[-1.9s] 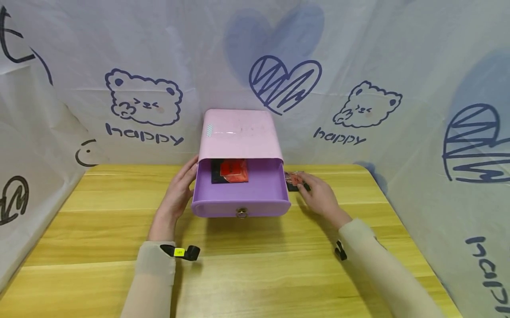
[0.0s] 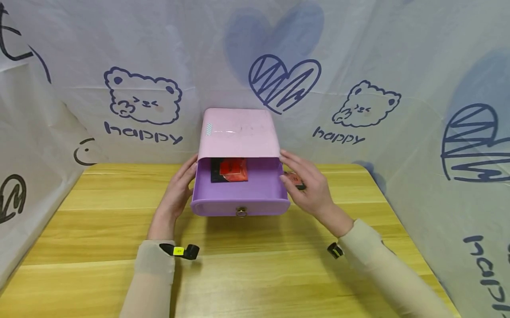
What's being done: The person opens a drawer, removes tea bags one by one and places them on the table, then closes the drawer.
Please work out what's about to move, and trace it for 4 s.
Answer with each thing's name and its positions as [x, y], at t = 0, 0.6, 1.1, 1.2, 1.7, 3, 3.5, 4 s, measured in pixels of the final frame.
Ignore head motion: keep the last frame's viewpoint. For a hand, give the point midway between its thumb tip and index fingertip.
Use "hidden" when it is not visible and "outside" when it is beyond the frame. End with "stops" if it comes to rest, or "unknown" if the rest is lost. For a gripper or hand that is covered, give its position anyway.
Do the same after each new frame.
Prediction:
right hand: [279, 168] [263, 172] [251, 177] [249, 177] [237, 183] [225, 182] [227, 181] [232, 180]

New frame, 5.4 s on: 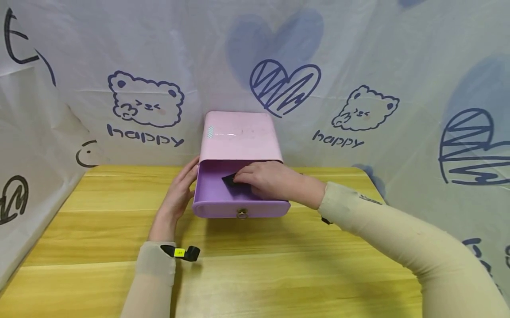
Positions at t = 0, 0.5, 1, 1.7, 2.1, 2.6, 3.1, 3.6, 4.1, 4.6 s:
red and black tea bag: [237, 185] [240, 187] [243, 180] [250, 181] [253, 180] [265, 178] [279, 173] [295, 170] [305, 172] [312, 172]
right hand: [241, 182] [243, 180] [248, 177] [254, 179] [258, 178] [272, 174] [286, 172] [299, 171] [307, 172] [313, 172]

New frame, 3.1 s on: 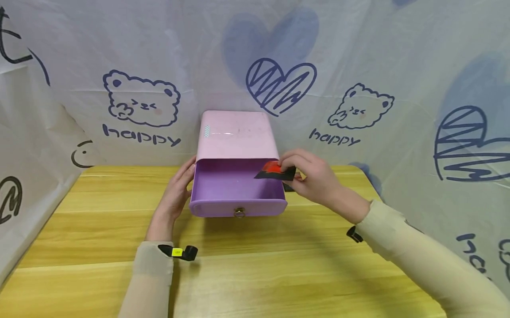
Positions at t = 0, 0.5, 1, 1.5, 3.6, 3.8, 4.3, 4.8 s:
red and black tea bag: [275, 171] [291, 168] [301, 170] [309, 171] [318, 176] [317, 177] [316, 179] [315, 181]
right hand: [283, 171] [296, 169] [304, 170] [309, 170] [313, 177] [314, 176] [314, 179] [314, 183]

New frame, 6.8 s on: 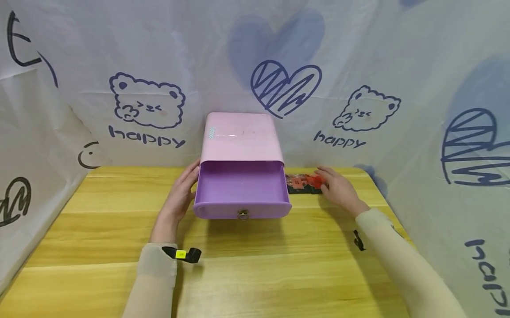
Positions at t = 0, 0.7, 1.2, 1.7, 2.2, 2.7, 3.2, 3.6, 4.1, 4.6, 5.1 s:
right hand: [313, 176] [313, 167] [307, 168] [298, 173] [287, 183] [273, 196] [259, 208] [245, 221] [236, 225] stops

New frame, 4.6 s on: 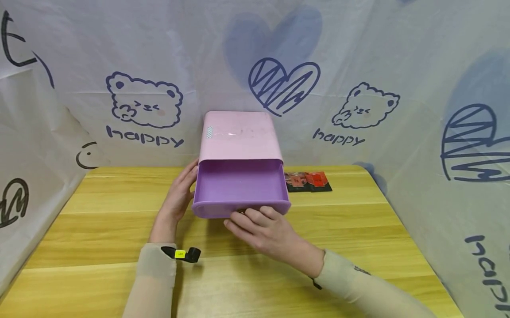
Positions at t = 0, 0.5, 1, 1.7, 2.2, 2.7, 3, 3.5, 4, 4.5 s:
purple plastic drawer: [241, 193] [241, 193] [242, 192] [242, 191] [241, 188] [241, 184] [241, 182] [242, 177] [241, 173] [240, 168]
right hand: [235, 221] [235, 221] [236, 220] [236, 215] [237, 209] [238, 203] [238, 198] [238, 188] [239, 181] [237, 174]

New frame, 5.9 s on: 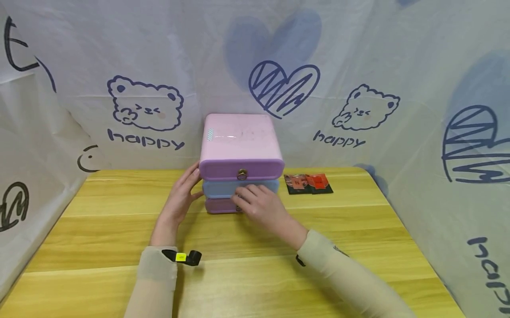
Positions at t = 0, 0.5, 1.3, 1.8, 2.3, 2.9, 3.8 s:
light blue plastic drawer: [237, 189] [237, 189] [237, 189] [237, 190] [236, 189] [239, 192] [240, 201]
right hand: [236, 196] [235, 197] [238, 195] [240, 193] [240, 193] [240, 198] [238, 209]

